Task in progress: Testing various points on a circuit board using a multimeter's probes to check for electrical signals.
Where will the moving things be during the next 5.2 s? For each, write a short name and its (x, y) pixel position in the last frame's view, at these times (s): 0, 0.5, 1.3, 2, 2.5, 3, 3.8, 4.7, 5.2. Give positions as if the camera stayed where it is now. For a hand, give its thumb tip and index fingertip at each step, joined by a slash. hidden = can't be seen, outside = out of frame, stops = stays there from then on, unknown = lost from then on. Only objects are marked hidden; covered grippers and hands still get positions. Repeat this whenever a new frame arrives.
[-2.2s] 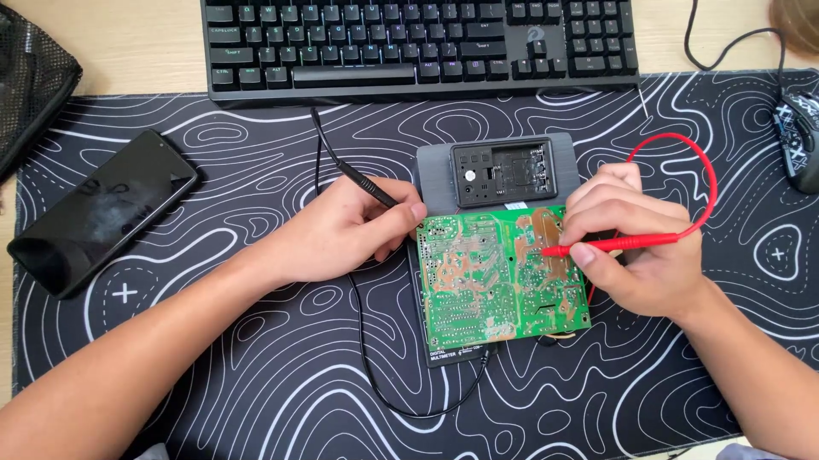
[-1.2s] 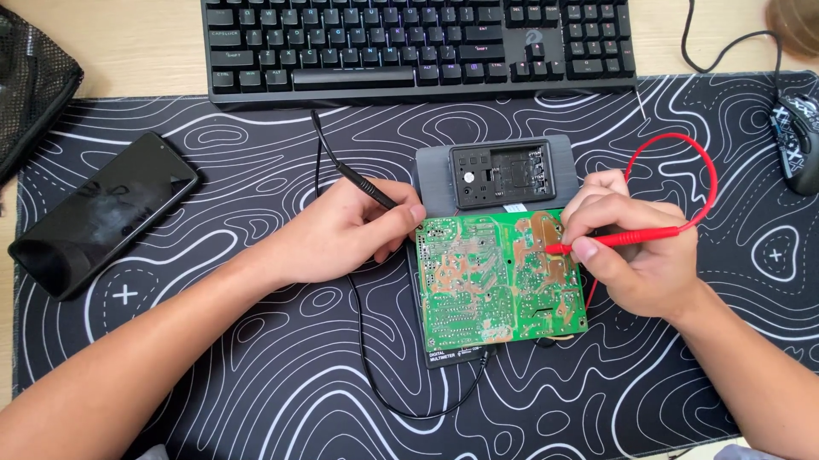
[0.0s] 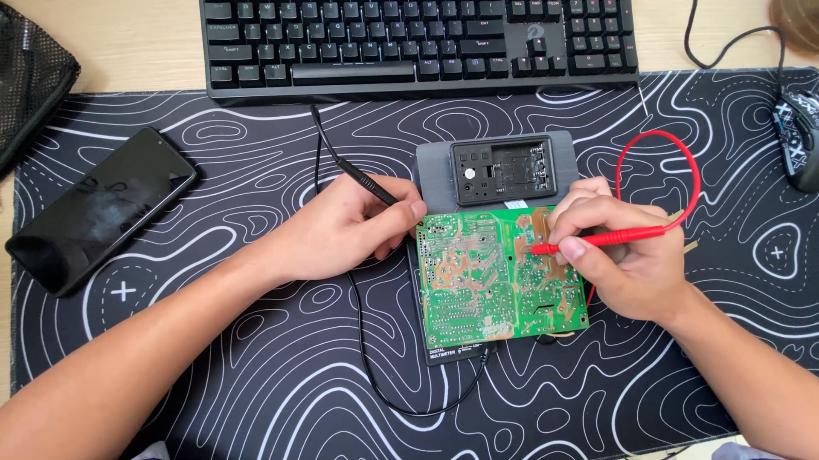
red multimeter probe: (598, 239) (586, 240) (603, 223) (573, 253) (559, 285) (548, 286) (541, 291) (542, 285) (535, 284)
right hand: (563, 240)/(557, 247) (552, 240)/(547, 243) (571, 215)/(565, 221) (541, 253)/(536, 243) (539, 275)/(526, 263) (536, 292)/(519, 266) (525, 286)/(516, 271) (529, 274)/(516, 262) (522, 278)/(508, 261)

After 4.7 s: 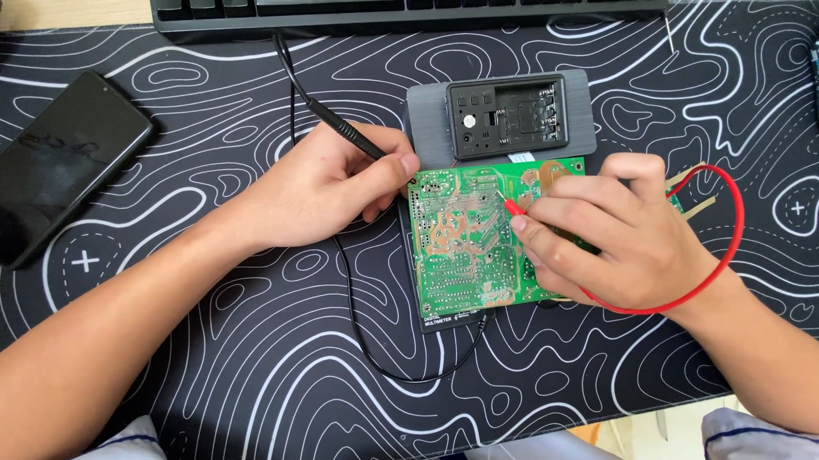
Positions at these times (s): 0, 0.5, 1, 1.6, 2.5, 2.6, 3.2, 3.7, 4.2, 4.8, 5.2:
right hand: (536, 237)/(521, 224) (528, 242)/(513, 223) (521, 248)/(514, 231) (524, 250)/(517, 235) (531, 242)/(520, 232) (534, 246)/(519, 231) (538, 234)/(520, 229) (533, 239)/(521, 233) (519, 240)/(515, 235) (519, 252)/(522, 231) (524, 245)/(527, 225)

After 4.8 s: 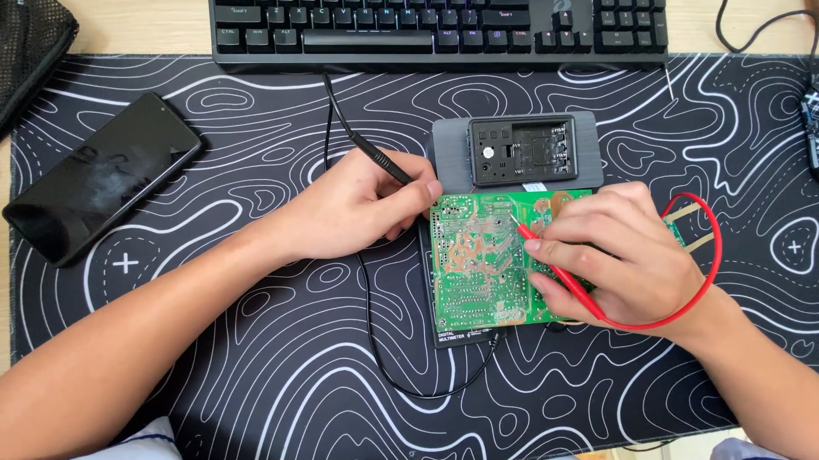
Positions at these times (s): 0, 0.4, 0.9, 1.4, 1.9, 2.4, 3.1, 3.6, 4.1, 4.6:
red multimeter probe: (561, 272) (563, 268) (559, 274) (565, 273) (589, 249) (590, 248) (581, 258) (562, 272) (546, 275) (551, 285)
right hand: (529, 273)/(533, 253) (534, 266)/(537, 248) (532, 271)/(532, 254) (532, 270)/(533, 250) (544, 254)/(553, 230) (556, 244)/(553, 235) (552, 246)/(545, 242) (542, 260)/(537, 256) (530, 264)/(523, 256) (532, 276)/(526, 263)

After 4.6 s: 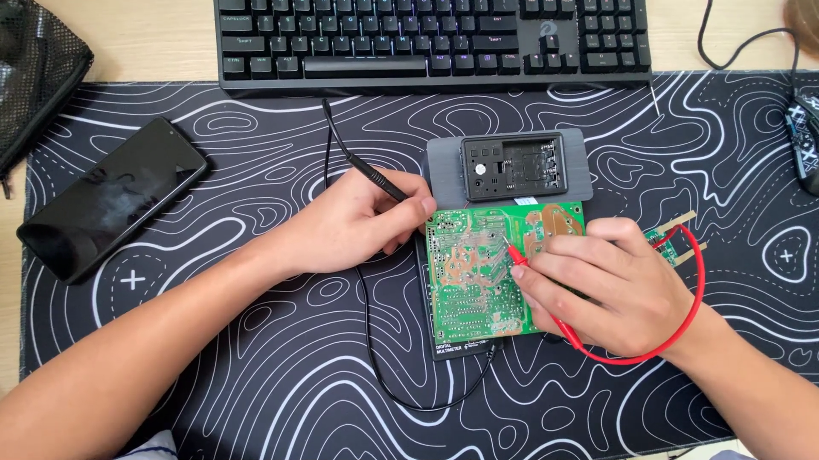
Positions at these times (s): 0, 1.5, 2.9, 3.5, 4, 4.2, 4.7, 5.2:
red multimeter probe: (544, 296) (549, 290) (550, 289) (544, 287) (544, 288) (541, 297) (541, 283) (547, 276)
right hand: (526, 288)/(520, 275) (526, 283)/(523, 270) (525, 278)/(521, 270) (528, 288)/(509, 273) (534, 293)/(505, 275) (530, 305)/(505, 289) (532, 284)/(502, 271) (537, 276)/(509, 262)

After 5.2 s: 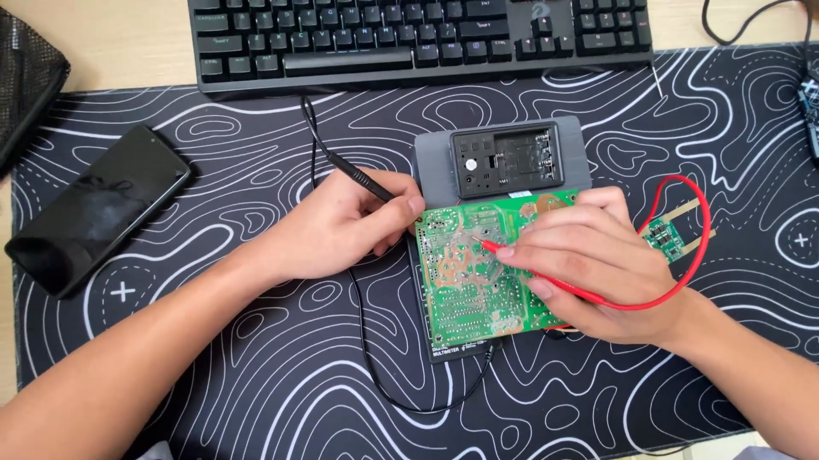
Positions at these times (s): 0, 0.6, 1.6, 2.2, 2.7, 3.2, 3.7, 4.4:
red multimeter probe: (543, 273) (541, 273) (558, 268) (565, 251) (565, 252) stops
black multimeter probe: (367, 183) (364, 179) (365, 183) (363, 196) (365, 195) (362, 199) (362, 194) (362, 185)
right hand: (533, 274)/(503, 260) (531, 276)/(502, 257) (541, 277)/(513, 254) (552, 256)/(529, 241) (555, 260)/(535, 240) (553, 262)/(531, 240) stops

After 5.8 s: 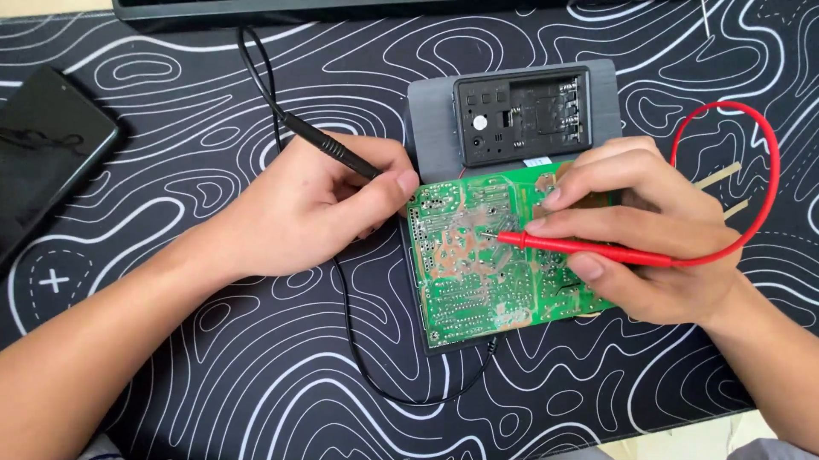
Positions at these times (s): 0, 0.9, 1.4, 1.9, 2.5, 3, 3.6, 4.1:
red multimeter probe: (584, 249) (577, 243) (577, 237) (575, 236) (577, 242) (573, 229) (582, 241) (598, 241)
right hand: (582, 252)/(536, 226) (575, 245)/(533, 219) (572, 245)/(532, 217) (574, 245)/(533, 222) (573, 244)/(533, 226) (569, 236)/(531, 213) (577, 242)/(537, 223) (592, 248)/(551, 227)

